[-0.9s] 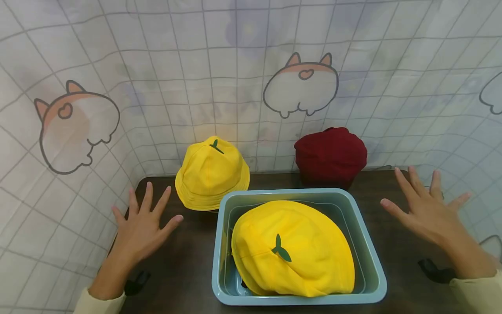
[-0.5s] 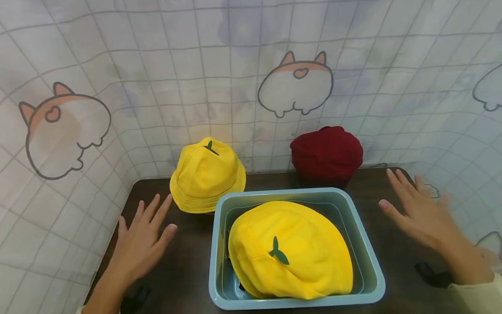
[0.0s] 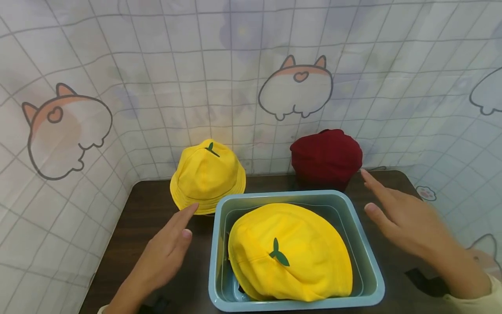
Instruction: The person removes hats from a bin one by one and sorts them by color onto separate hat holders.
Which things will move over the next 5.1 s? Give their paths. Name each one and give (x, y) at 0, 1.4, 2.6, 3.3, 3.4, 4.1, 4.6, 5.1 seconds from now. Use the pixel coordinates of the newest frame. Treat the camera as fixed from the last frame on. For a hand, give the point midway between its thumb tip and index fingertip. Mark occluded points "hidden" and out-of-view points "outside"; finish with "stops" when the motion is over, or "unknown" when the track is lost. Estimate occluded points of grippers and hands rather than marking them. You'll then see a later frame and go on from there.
yellow bucket hat with green sprout: (289, 253) (286, 253) (285, 253) (284, 249) (284, 246) (275, 220) (263, 194) (252, 165)
left hand: (197, 213) (221, 218) stops
right hand: (357, 188) (267, 252) (274, 244) (283, 222) (283, 217) (281, 181) (268, 151) (254, 118)

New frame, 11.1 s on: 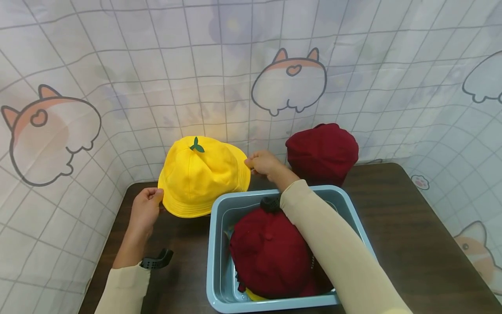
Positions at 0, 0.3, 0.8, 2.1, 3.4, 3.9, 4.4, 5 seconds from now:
dark red baseball cap: (279, 255) (279, 255) (279, 255) (279, 255) (281, 255) (281, 254) (282, 247) (314, 202)
left hand: (165, 188) (167, 188) (170, 190) (154, 183) (219, 214) stops
right hand: (245, 164) (246, 168) (246, 171) (248, 148) (265, 238) (275, 235) (293, 218) (326, 171)

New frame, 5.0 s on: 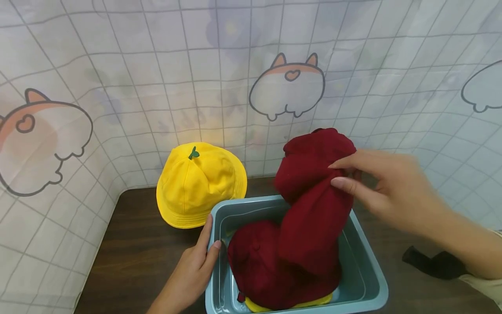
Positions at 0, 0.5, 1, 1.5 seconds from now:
dark red baseball cap: (315, 209) (340, 165) (353, 129) (343, 116)
right hand: (328, 178) (365, 120) (379, 82) (360, 74)

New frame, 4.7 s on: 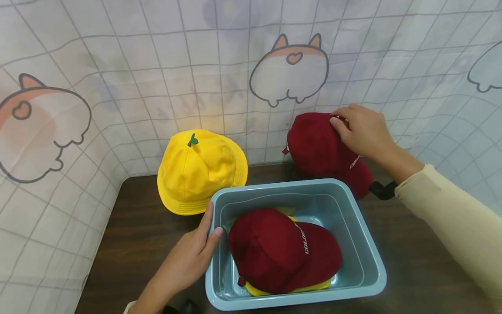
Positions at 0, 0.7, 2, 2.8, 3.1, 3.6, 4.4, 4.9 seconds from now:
left hand: (220, 211) (260, 159) (290, 142) (289, 145) (288, 134) (265, 130) (215, 200) (217, 211)
right hand: (329, 119) (386, 123) (358, 180) (352, 180) (368, 163) (357, 127) (275, 195) (251, 219)

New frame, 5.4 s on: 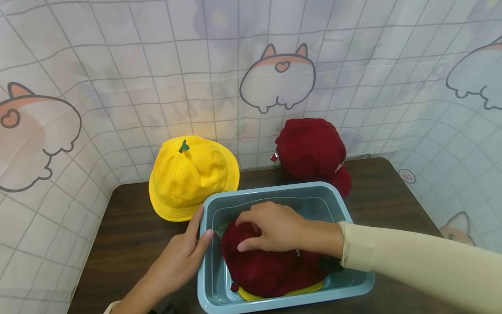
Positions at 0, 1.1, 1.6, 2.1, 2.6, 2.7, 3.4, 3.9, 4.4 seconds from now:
dark red baseball cap: (273, 256) (273, 255) (273, 254) (273, 254) (272, 252) (272, 251) (270, 246) (269, 239) (273, 230)
right hand: (237, 235) (246, 237) (247, 238) (249, 237) (251, 231) (252, 229) (259, 217) (266, 206) (275, 192)

